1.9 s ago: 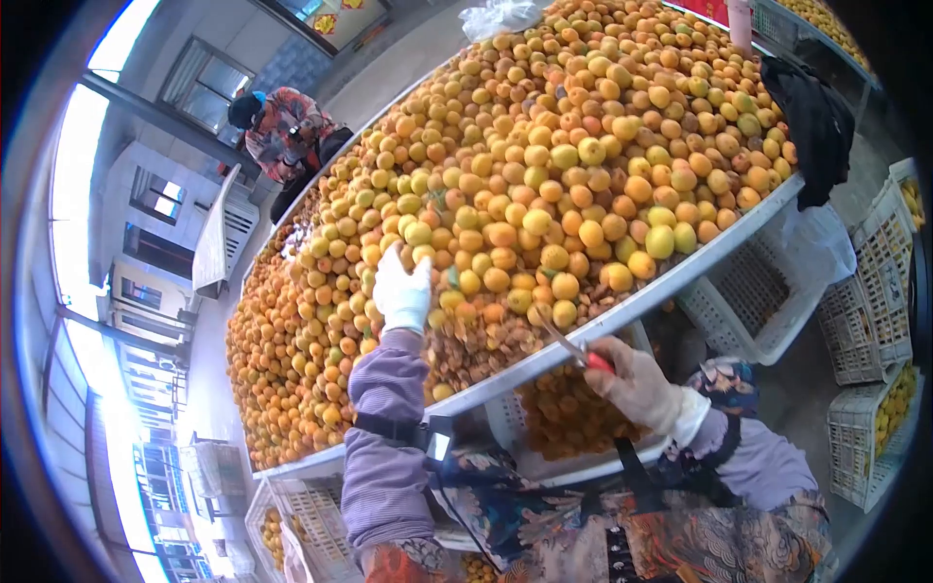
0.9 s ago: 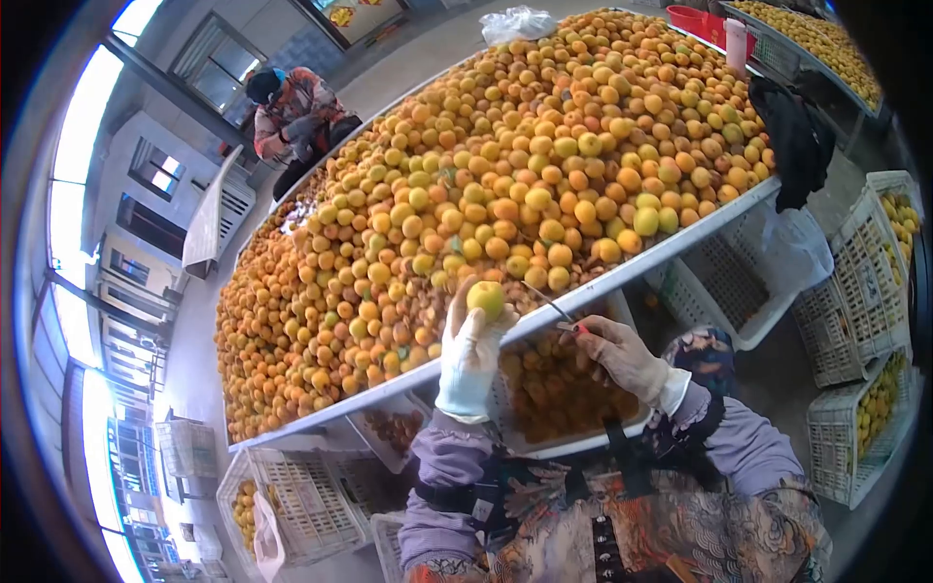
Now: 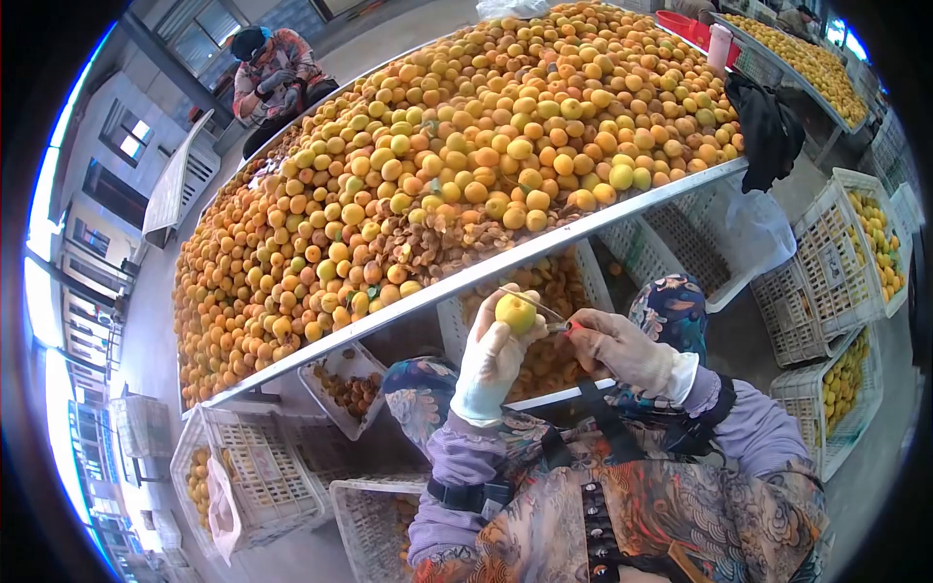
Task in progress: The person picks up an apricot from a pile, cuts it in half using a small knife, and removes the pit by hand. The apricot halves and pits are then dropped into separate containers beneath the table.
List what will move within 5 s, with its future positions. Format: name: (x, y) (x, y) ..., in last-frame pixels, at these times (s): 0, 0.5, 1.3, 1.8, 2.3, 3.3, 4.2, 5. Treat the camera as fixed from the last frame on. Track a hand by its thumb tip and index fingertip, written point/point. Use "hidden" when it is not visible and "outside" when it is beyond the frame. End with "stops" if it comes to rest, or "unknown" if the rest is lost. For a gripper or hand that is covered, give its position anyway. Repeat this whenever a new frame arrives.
small red-handled knife: (564, 325) (567, 334) (556, 330) (556, 332) (557, 333) (556, 346) (561, 349) (538, 338)
yellow-green apricot: (515, 313) (517, 327) (521, 313) (530, 312) (534, 315) (532, 331) (528, 334) (532, 318)
left hand: (497, 325)/(512, 286) (484, 327)/(521, 298) (537, 321)/(526, 290) (524, 311)/(538, 296) (528, 304)/(544, 305) (516, 316)/(543, 324) (526, 321)/(551, 328) (514, 308)/(538, 315)
right hand: (574, 333)/(568, 342) (573, 342)/(572, 353) (566, 340)/(568, 366) (558, 342)/(555, 366) (558, 340)/(550, 346) (552, 355)/(547, 358) (555, 351)/(551, 360) (547, 334)/(548, 367)

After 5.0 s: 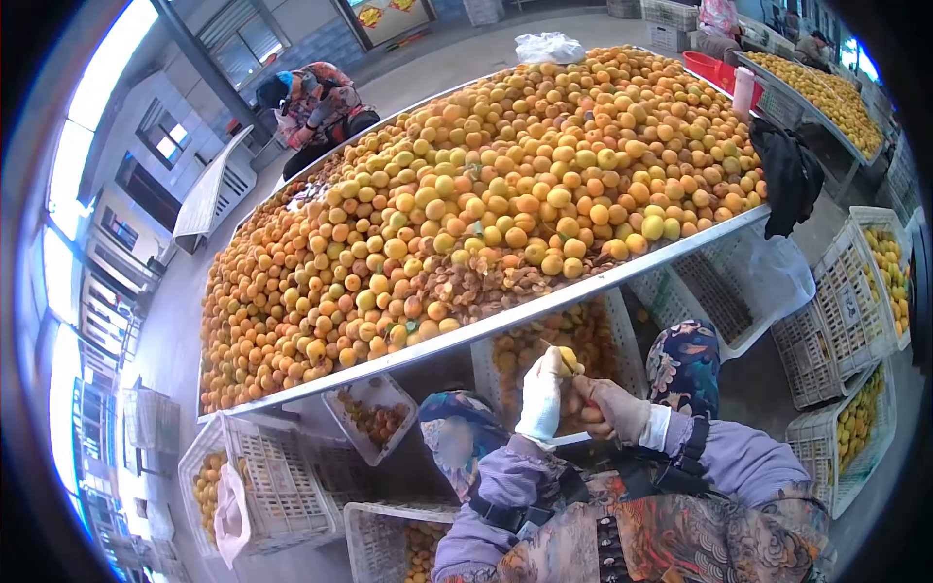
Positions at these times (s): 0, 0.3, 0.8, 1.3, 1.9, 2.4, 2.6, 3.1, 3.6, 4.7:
small red-handled knife: (570, 379) (566, 375) (590, 337) (594, 332) (595, 318) (578, 317) (576, 317) (623, 310) (620, 320) (647, 296)
yellow-green apricot: (563, 360) (559, 356) (583, 371) (572, 355) (575, 343) (538, 368) (533, 373) (569, 391) (585, 392) (583, 379)
left hand: (549, 350)/(571, 358) (535, 347)/(566, 353) (600, 376)/(579, 352) (583, 352)/(575, 353) (579, 341)/(572, 337) (512, 350)/(554, 358) (505, 359)/(547, 360) (545, 364)/(587, 378) (561, 365)/(594, 376) (564, 358)/(596, 370)
right hand: (578, 375)/(578, 407) (575, 372)/(570, 404) (596, 345)/(582, 357) (583, 336)/(579, 343) (582, 325)/(577, 331) (566, 326)/(563, 332) (564, 330)/(566, 334) (601, 318)/(598, 354) (601, 323)/(602, 354) (627, 296)/(628, 325)

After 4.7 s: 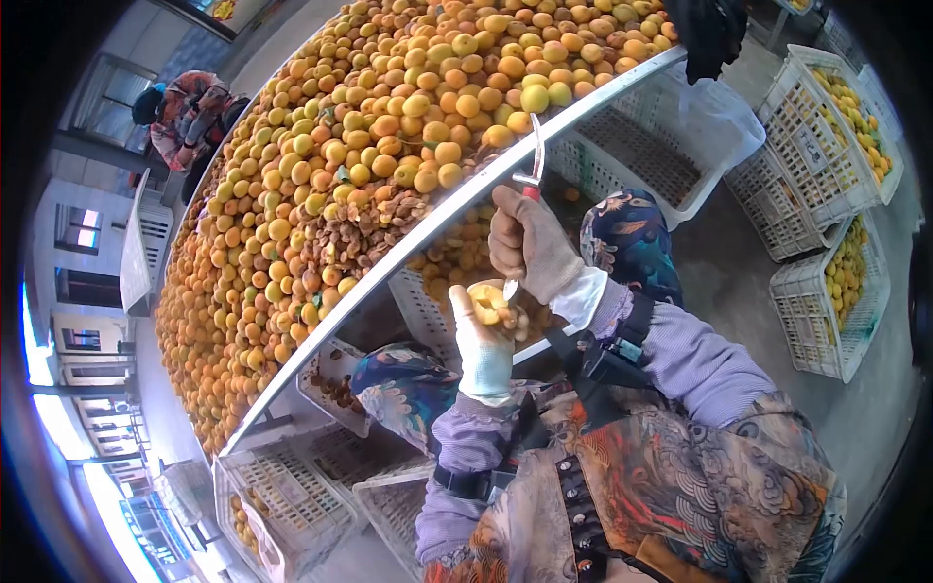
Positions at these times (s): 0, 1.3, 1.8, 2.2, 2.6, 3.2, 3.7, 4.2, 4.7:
small red-handled knife: (529, 184) (517, 175) (532, 164) (522, 177) (511, 178) (476, 276) (462, 301) (462, 309) (470, 295)
orange apricot: hidden hidden (360, 132) (359, 134) (363, 150) (427, 275) (428, 290) (431, 294) (443, 278)
left hand: (456, 287)/(501, 288) (377, 164)/(361, 150) (370, 133)/(339, 118) (373, 139)/(339, 126) (359, 155)/(351, 139) (411, 289)/(420, 254) (399, 307)/(429, 269) (404, 308)/(441, 268) (426, 285)/(452, 260)
right hand: (502, 192)/(516, 227) (517, 181)/(513, 202) (530, 175)/(526, 191) (519, 188)/(518, 202) (519, 179)/(509, 203) (485, 276)/(481, 308) (473, 306)/(482, 333) (475, 314)/(475, 346) (475, 296)/(489, 328)

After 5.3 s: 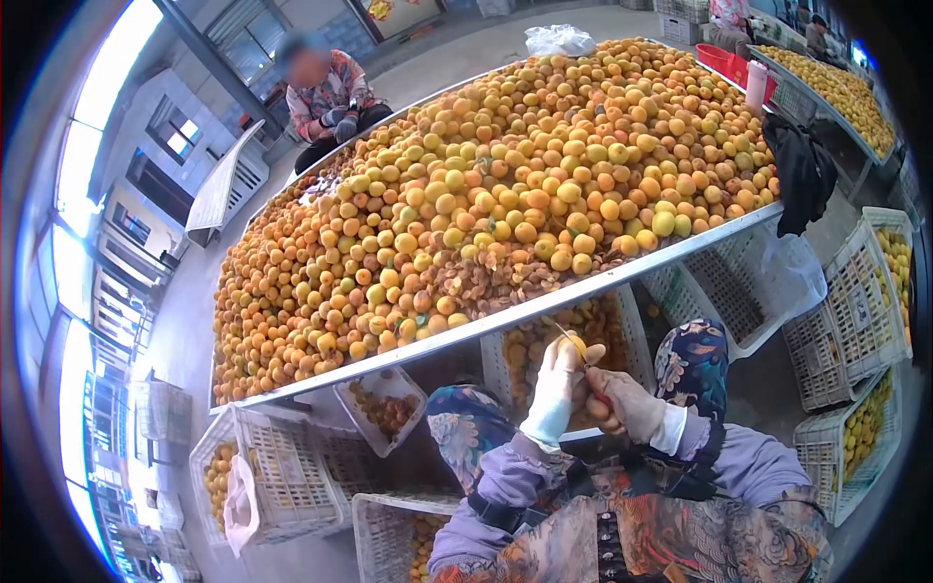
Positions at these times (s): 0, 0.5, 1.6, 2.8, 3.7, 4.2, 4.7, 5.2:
small red-handled knife: (588, 370) (589, 359) (576, 364) (583, 374) (571, 361) (566, 358) (581, 331) (589, 334)
orange apricot: (571, 348) (576, 341) (564, 345) (569, 354) (567, 346) (558, 340) (570, 360) (540, 356)
left hand: (564, 344)/(579, 337) (580, 337)/(583, 335) (549, 341)/(569, 339) (550, 345)/(568, 341) (554, 337)/(573, 347) (538, 334)/(562, 332) (577, 366)/(567, 347) (511, 349)/(543, 340)
right hand: (594, 365)/(583, 393) (597, 355)/(590, 382) (586, 359)/(575, 388) (584, 375)/(581, 394) (572, 365)/(567, 378) (574, 362)/(569, 389) (577, 337)/(567, 345) (584, 347)/(579, 355)

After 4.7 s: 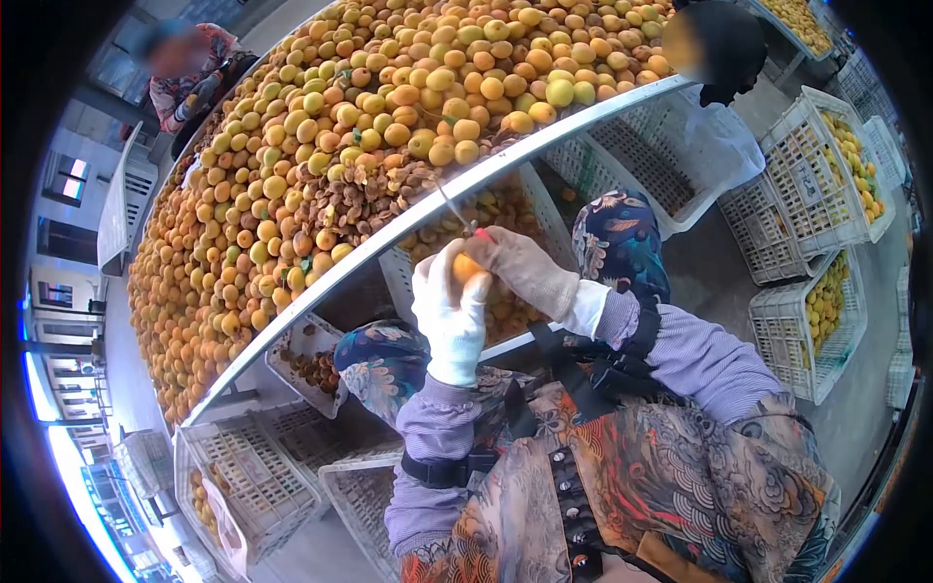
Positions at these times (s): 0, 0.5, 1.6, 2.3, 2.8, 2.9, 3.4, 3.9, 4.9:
small red-handled knife: (474, 229) (486, 229) (525, 198) (514, 225) (537, 201) (533, 204) (538, 199) (522, 224) (506, 233)
orange apricot: (468, 267) (435, 269) (506, 313) (512, 306) (528, 309) (527, 310) (512, 315) stops
left hand: (477, 272)/(461, 251) (397, 270)/(435, 250) (463, 270)/(521, 291) (479, 271)/(518, 292) (510, 287)/(539, 295) (512, 297)/(536, 296) (487, 292)/(522, 296) (475, 285)/(513, 290) (487, 288)/(510, 285)
right hand: (468, 236)/(463, 249) (483, 247)/(480, 258) (497, 222)/(508, 265) (481, 249)/(499, 274) (513, 211)/(531, 250) (510, 213)/(531, 252) (510, 217)/(531, 259) (488, 234)/(504, 270) (473, 251)/(483, 275)

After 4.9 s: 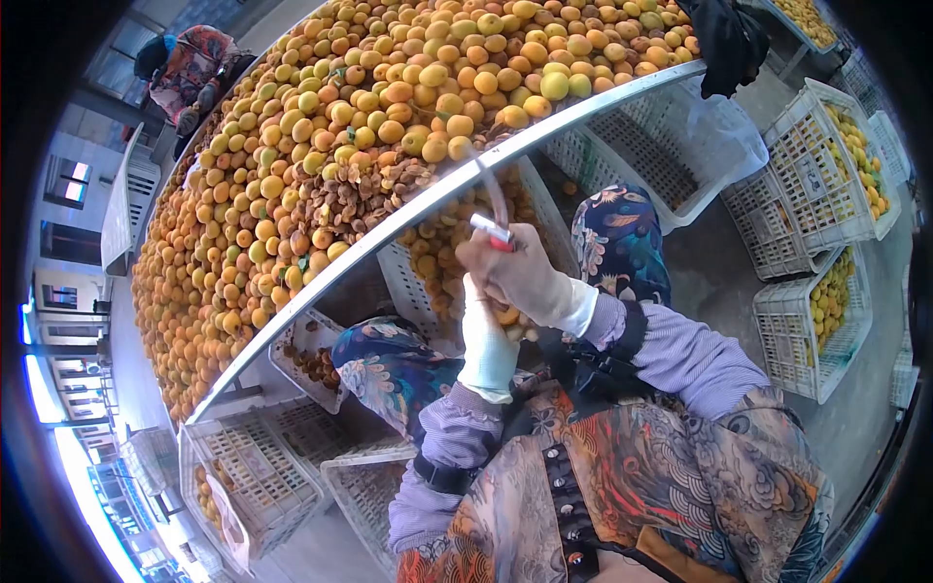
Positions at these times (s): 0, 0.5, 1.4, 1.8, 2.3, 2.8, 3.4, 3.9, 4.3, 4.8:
small red-handled knife: (494, 232) (481, 240) (528, 197) (521, 194) (507, 193) (545, 132) (528, 149) (516, 162) (506, 173) (500, 182)
orange apricot: (506, 313) (505, 314) (515, 313) (509, 307) (504, 306) (445, 256) hidden hidden hidden hidden
left hand: (478, 287)/(503, 283) (465, 280)/(506, 285) (479, 278)/(515, 296) (479, 270)/(510, 278) (469, 267)/(507, 275) (438, 230)/(449, 227) (363, 186)/(365, 187) (495, 189)/(507, 145) (441, 158)/(451, 116) (295, 179)/(296, 140)
right hand: (460, 251)/(471, 274) (456, 263)/(460, 273) (503, 208)/(522, 241) (495, 210)/(517, 245) (481, 213)/(495, 246) (518, 140)/(525, 175) (506, 162)/(519, 187) (550, 175)/(552, 177) (490, 189)/(501, 210) (483, 200)/(498, 220)

